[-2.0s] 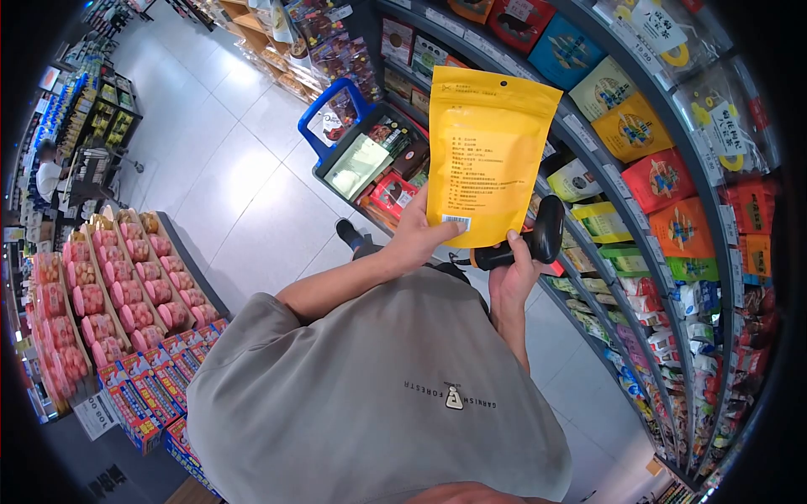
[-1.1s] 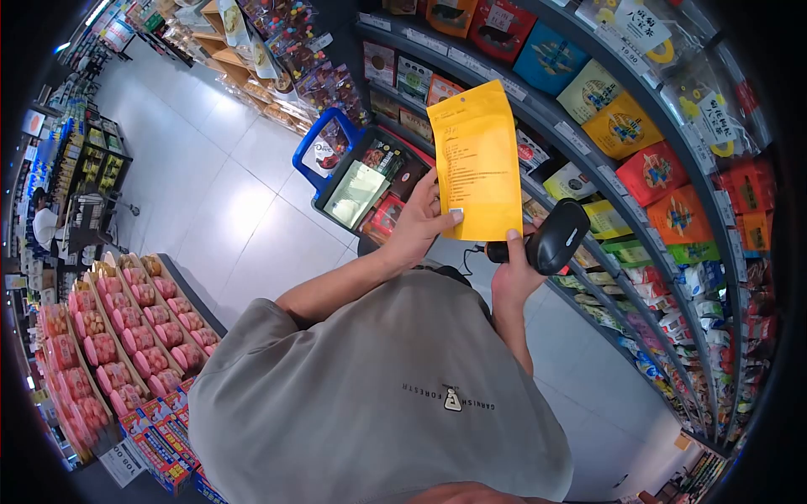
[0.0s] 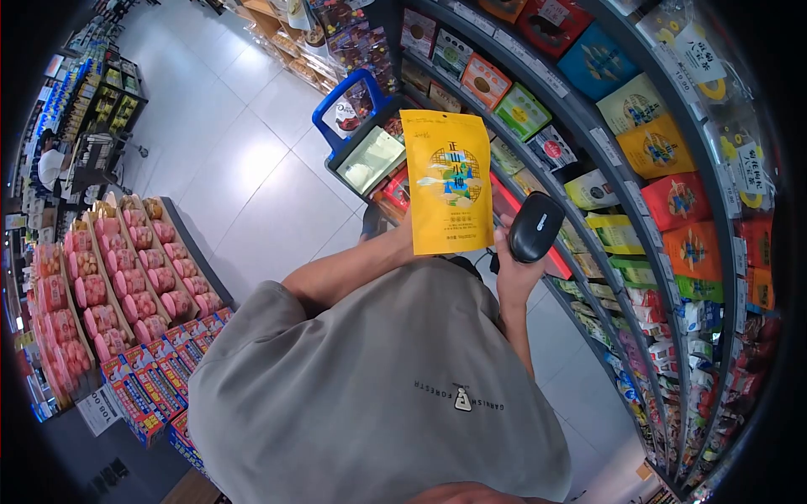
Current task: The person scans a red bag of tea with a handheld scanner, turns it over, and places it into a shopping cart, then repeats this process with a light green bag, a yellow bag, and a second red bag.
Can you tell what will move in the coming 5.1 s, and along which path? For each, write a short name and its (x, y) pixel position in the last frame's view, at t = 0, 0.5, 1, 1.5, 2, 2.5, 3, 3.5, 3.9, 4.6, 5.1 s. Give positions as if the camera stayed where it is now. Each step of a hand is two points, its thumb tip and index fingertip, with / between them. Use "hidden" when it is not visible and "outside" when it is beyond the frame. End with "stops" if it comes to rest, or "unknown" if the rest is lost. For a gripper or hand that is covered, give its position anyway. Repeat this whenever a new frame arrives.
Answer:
yellow tea bag: (449, 183) (458, 174) (441, 154) (387, 143) (369, 151) (373, 154) (376, 159) (410, 105) (421, 120) (414, 125) (389, 132)
black handheld barcode scanner: (533, 229) (519, 224) (502, 203) (468, 196) (454, 184) (450, 189) (446, 186) (460, 173) (483, 188) (488, 182) (477, 172)
left hand: (444, 174)/(481, 180) (450, 172)/(489, 183) (434, 180)/(442, 173) (376, 165)/(379, 158) (358, 169)/(360, 161) (357, 170)/(354, 157) (358, 170)/(356, 164) (406, 151)/(417, 141) (427, 171)/(437, 159) (378, 121)/(391, 123) (377, 149)/(390, 153)
right hand: (501, 233)/(511, 221) (488, 232)/(498, 226) (473, 209)/(484, 204) (442, 205)/(447, 202) (429, 190)/(432, 191) (424, 194)/(427, 195) (421, 192)/(424, 193) (440, 166)/(448, 171) (465, 180)/(475, 180) (465, 180)/(481, 173) (456, 170)/(463, 171)

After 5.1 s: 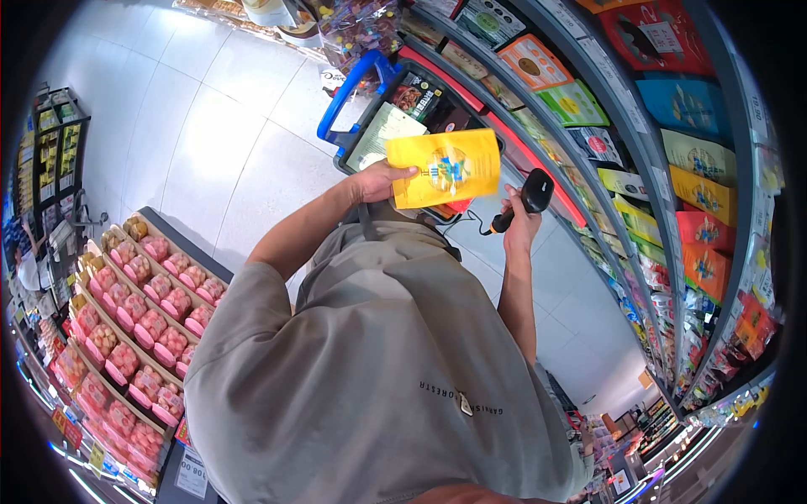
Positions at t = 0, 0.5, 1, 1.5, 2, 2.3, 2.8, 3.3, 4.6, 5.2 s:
yellow tea bag: (444, 169) (414, 126) (406, 115) (409, 111) (411, 110) (410, 110) (411, 107) (405, 105) stops
yellow tea bag: (702, 195) (702, 195) (702, 195) (702, 195) (702, 195) (702, 195) (702, 195) (702, 195) (701, 205) (636, 284)
black handheld barcode scanner: (533, 194) (523, 211) (521, 225) (512, 233) (505, 243) (504, 250) (511, 251) (549, 261) (574, 283) (607, 293)
left hand: (419, 173)/(429, 167) (399, 134)/(409, 133) (391, 126)/(395, 125) (414, 142)/(405, 133) (406, 145)/(409, 117) (399, 144)/(402, 121) (414, 151)/(413, 128) (568, 200)/(573, 190) (693, 183)/(696, 183) (618, 275)/(616, 274)
right hand: (511, 192)/(516, 189) (501, 212)/(507, 209) (499, 225)/(506, 224) (492, 233)/(499, 231) (486, 244)/(491, 241) (481, 251)/(486, 249) (492, 253)/(492, 255) (532, 263)/(533, 264) (561, 283)/(559, 282) (595, 289)/(597, 282)

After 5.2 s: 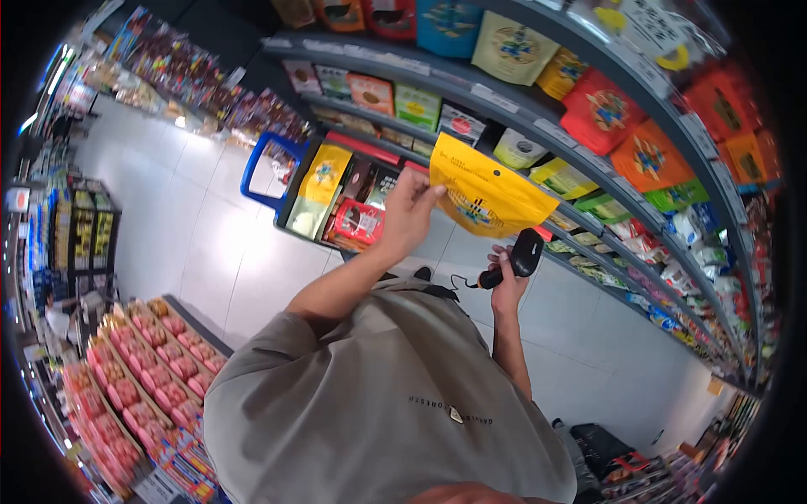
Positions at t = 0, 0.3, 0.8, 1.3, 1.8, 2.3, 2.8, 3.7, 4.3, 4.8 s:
yellow tea bag: (487, 193) (424, 216) (395, 211) (341, 213) (287, 241) (292, 255) (287, 258) (276, 263) (277, 265) (291, 265)
black handheld barcode scanner: (525, 255) (494, 238) (463, 231) (412, 233) (260, 296) (289, 308) (341, 318) (281, 358) (319, 335) (325, 335)
left hand: (439, 189)/(431, 187) (390, 227)/(382, 228) (356, 212)/(355, 209) (316, 239)/(318, 208) (310, 283)/(323, 247) (277, 248)/(313, 246) unknown
right hand: (501, 254)/(505, 247) (475, 251)/(481, 233) (429, 248)/(444, 229) (374, 249)/(390, 228) (269, 308)/(267, 285) (277, 318)/(284, 305) (316, 328)/(331, 314) (269, 383)/(278, 363) (295, 342)/(307, 333) (299, 331)/(313, 319)

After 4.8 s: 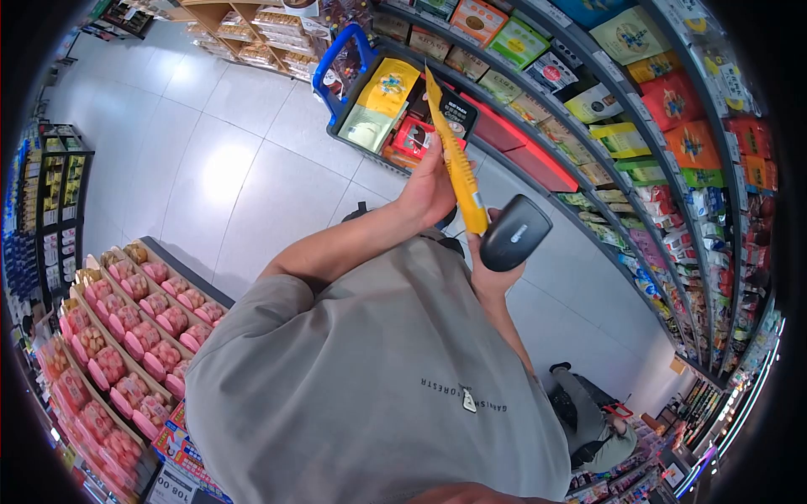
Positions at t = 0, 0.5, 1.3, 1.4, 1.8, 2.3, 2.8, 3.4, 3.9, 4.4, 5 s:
yellow tea bag: (455, 154) (458, 140) (454, 158) (458, 158) (472, 156) (518, 143) (543, 129) (506, 105) (399, 86) (388, 86) (388, 90)
black handheld barcode scanner: (513, 234) (528, 215) (520, 216) (522, 217) (530, 209) (563, 193) (576, 173) (539, 150) (516, 152) (514, 177) (510, 178)
left hand: (428, 136)/(462, 144) (442, 155)/(447, 133) (447, 180)/(444, 148) (450, 184)/(448, 152) (460, 176)/(458, 151) (506, 167)/(503, 147) (526, 150)/(519, 139) (491, 126)/(487, 112) (388, 105)/(380, 101) (373, 98)/(368, 96) (378, 105)/(377, 108)
right hand: (467, 234)/(492, 218) (497, 211)/(511, 196) (490, 214)/(500, 205) (493, 214)/(503, 206) (502, 210)/(514, 202) (538, 193)/(546, 186) (554, 178)/(561, 171) (517, 160)/(520, 156) (493, 155)/(494, 153) (488, 179)/(493, 177) (483, 178)/(492, 178)

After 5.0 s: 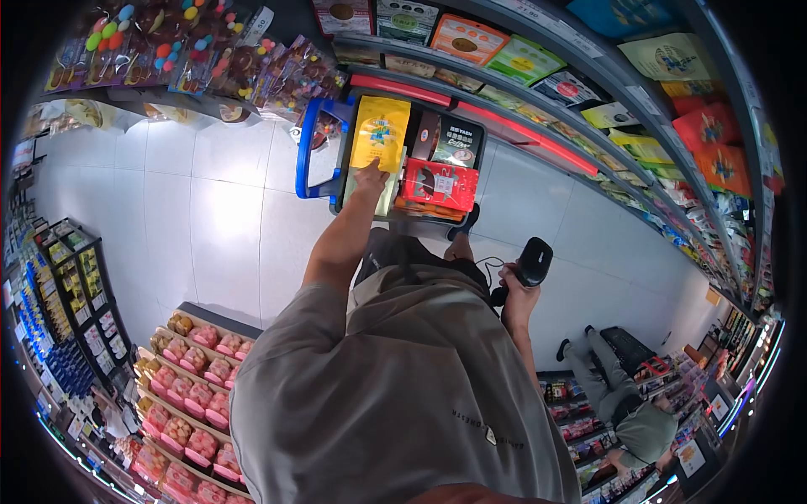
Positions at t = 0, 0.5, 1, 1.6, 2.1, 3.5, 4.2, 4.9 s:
red tea bag: (706, 129) (706, 129) (706, 129) (706, 129) (707, 136) (722, 174) (634, 261) (580, 276)
black handheld barcode scanner: (532, 263) (535, 272) (541, 265) (601, 251) (613, 259) (615, 261) (660, 260) (610, 288)
left hand: (374, 155)/(373, 154) (374, 159)/(373, 157) (404, 177)/(403, 174) (621, 152)/(619, 144) (689, 118)/(678, 97) (701, 145)/(706, 138) (611, 272)/(607, 251) (558, 296)/(551, 275)
right hand: (506, 271)/(514, 263) (509, 278)/(510, 274) (516, 270)/(518, 267) (585, 257)/(587, 255) (599, 261)/(600, 260) (601, 264)/(602, 263) (647, 267)/(648, 249) (588, 298)/(599, 278)

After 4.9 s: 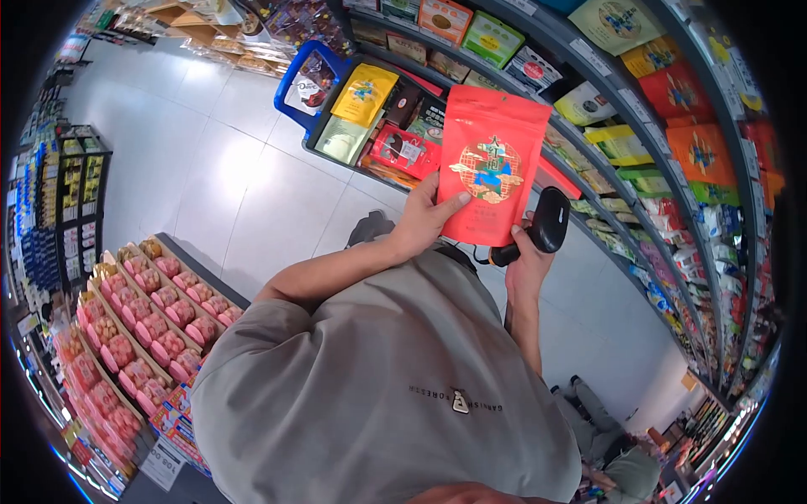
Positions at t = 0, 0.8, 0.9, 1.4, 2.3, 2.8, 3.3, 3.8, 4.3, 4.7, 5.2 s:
red tea bag: (489, 166) (435, 180) (414, 181) (376, 180) (356, 170) (340, 165) (321, 162) (319, 168) (333, 183) (355, 195) (384, 191)
black handheld barcode scanner: (546, 222) (498, 258) (454, 260) (374, 261) (431, 270) (373, 265) (363, 255) (414, 239) (411, 252) (441, 274) (473, 261)
left hand: (467, 194)/(464, 178) (410, 212)/(410, 171) (404, 202)/(415, 182) (370, 174)/(428, 186) (356, 162)/(411, 170) (342, 159)/(397, 167) (320, 155)/(379, 159) (318, 156)/(371, 154) (333, 174)/(380, 171) (352, 192)/(388, 190) (376, 215)/(390, 198)
right hand: (516, 227)/(532, 210) (452, 252)/(472, 244) (416, 254)/(436, 251) (356, 271)/(372, 243) (388, 284)/(408, 258) (352, 303)/(358, 272) (344, 290)/(349, 264) (374, 257)/(390, 233) (370, 266)/(385, 244) (395, 270)/(429, 246) (441, 255)/(460, 246)

